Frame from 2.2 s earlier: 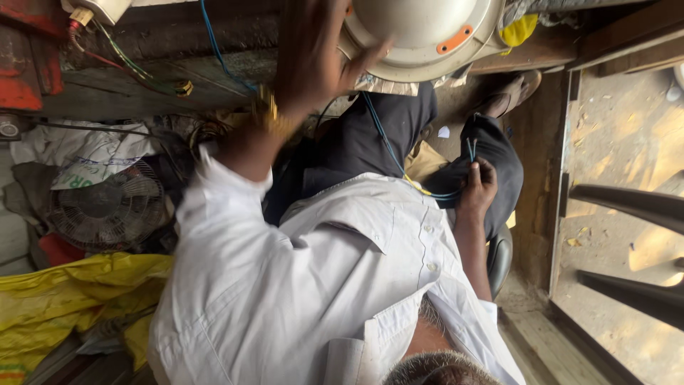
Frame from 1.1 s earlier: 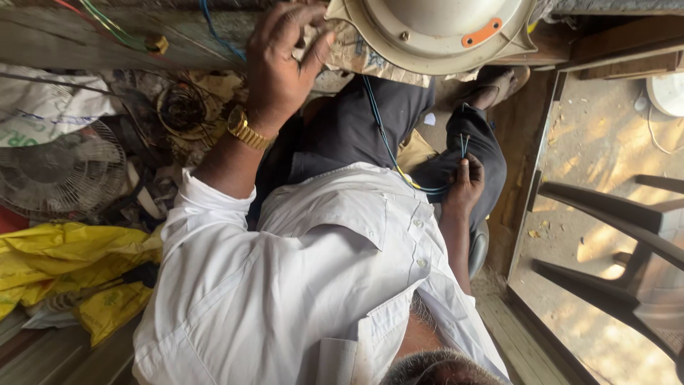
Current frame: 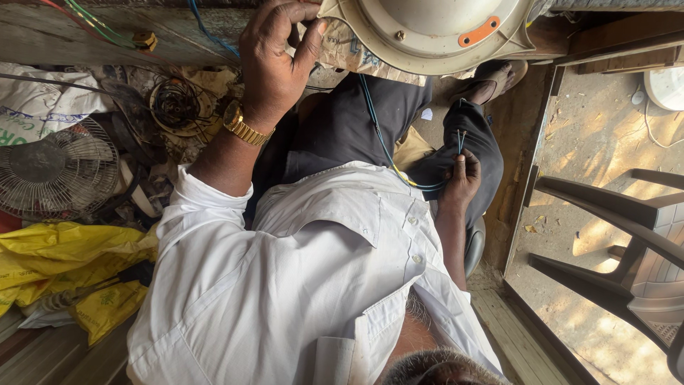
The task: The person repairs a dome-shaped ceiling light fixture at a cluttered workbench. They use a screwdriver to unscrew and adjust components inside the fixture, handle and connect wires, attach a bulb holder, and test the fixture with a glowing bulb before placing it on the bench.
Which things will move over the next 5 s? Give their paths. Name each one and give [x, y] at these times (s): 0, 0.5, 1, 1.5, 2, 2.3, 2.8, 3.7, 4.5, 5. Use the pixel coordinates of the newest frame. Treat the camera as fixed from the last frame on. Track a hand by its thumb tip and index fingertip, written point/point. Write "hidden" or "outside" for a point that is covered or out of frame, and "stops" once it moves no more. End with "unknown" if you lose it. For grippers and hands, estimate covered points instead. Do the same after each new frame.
cream dome-shaped fixture with orange tabs: [427, 19] [428, 21] [429, 25] [444, 22] [445, 23] [444, 23] outside stops
blue test lead wires: [413, 183] [412, 183] [409, 183] [408, 183] [408, 185] [406, 188] [419, 184] [327, 125] hidden hidden
left hand: [326, 22]/[315, 11] [326, 21]/[317, 10] [330, 33]/outside [389, 85]/[401, 41] [395, 91]/[406, 46] [397, 75]/[405, 38] [401, 147]/[409, 120] [364, 122]/[356, 111] unknown
right hand: [465, 141]/[464, 137] [465, 142]/[464, 137] [464, 141]/[464, 136] [467, 140]/[467, 134] [465, 140]/[466, 135] [464, 144]/[466, 139] [492, 155]/[498, 144] [328, 185]/[324, 158] [387, 161]/[428, 95] [381, 149]/[389, 101]

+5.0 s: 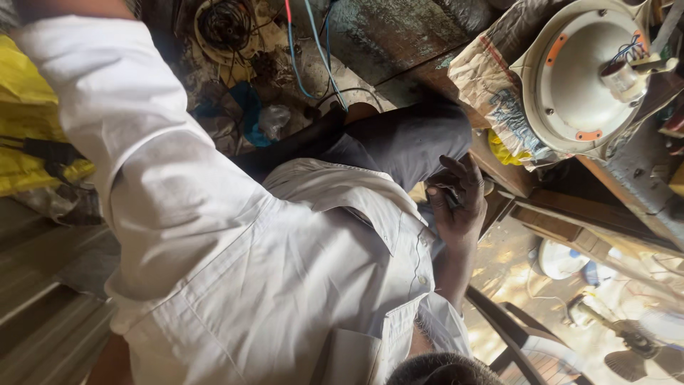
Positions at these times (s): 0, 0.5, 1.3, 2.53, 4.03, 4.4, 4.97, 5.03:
cream dome-shaped fixture with orange tabs: [590, 77] [590, 77] [590, 77] [541, 100] [517, 113] [532, 115] [541, 108] [537, 106]
blue test lead wires: hidden [291, 11] outside stops
right hand: [432, 186]/[472, 155] [415, 193]/[439, 166] [410, 200]/[425, 182] [409, 227]/[422, 221] [514, 170]/[499, 167] [512, 173]/[498, 169] unknown

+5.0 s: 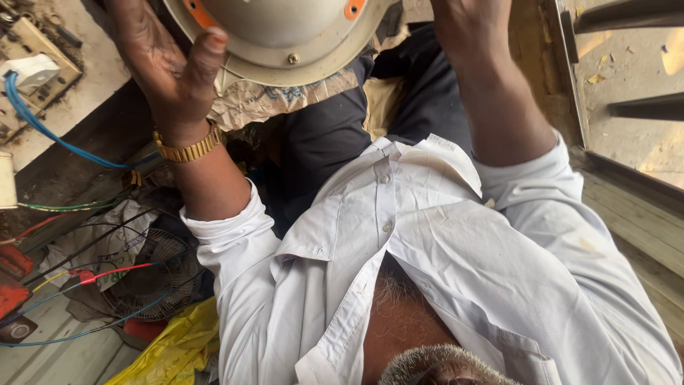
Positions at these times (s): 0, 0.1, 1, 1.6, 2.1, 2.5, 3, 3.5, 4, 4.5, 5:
cream dome-shaped fixture with orange tabs: [283, 21] [280, 21] [263, 36] [252, 26] [268, 27] [265, 31] [260, 29] [264, 30] [271, 29] [289, 10] outside
left hand: [219, 50]/outside [209, 49]/outside [244, 48]/[195, 3] [235, 58]/outside [250, 47]/outside [248, 50]/outside [225, 75]/outside [249, 52]/outside [251, 49]/outside [258, 38]/outside outside

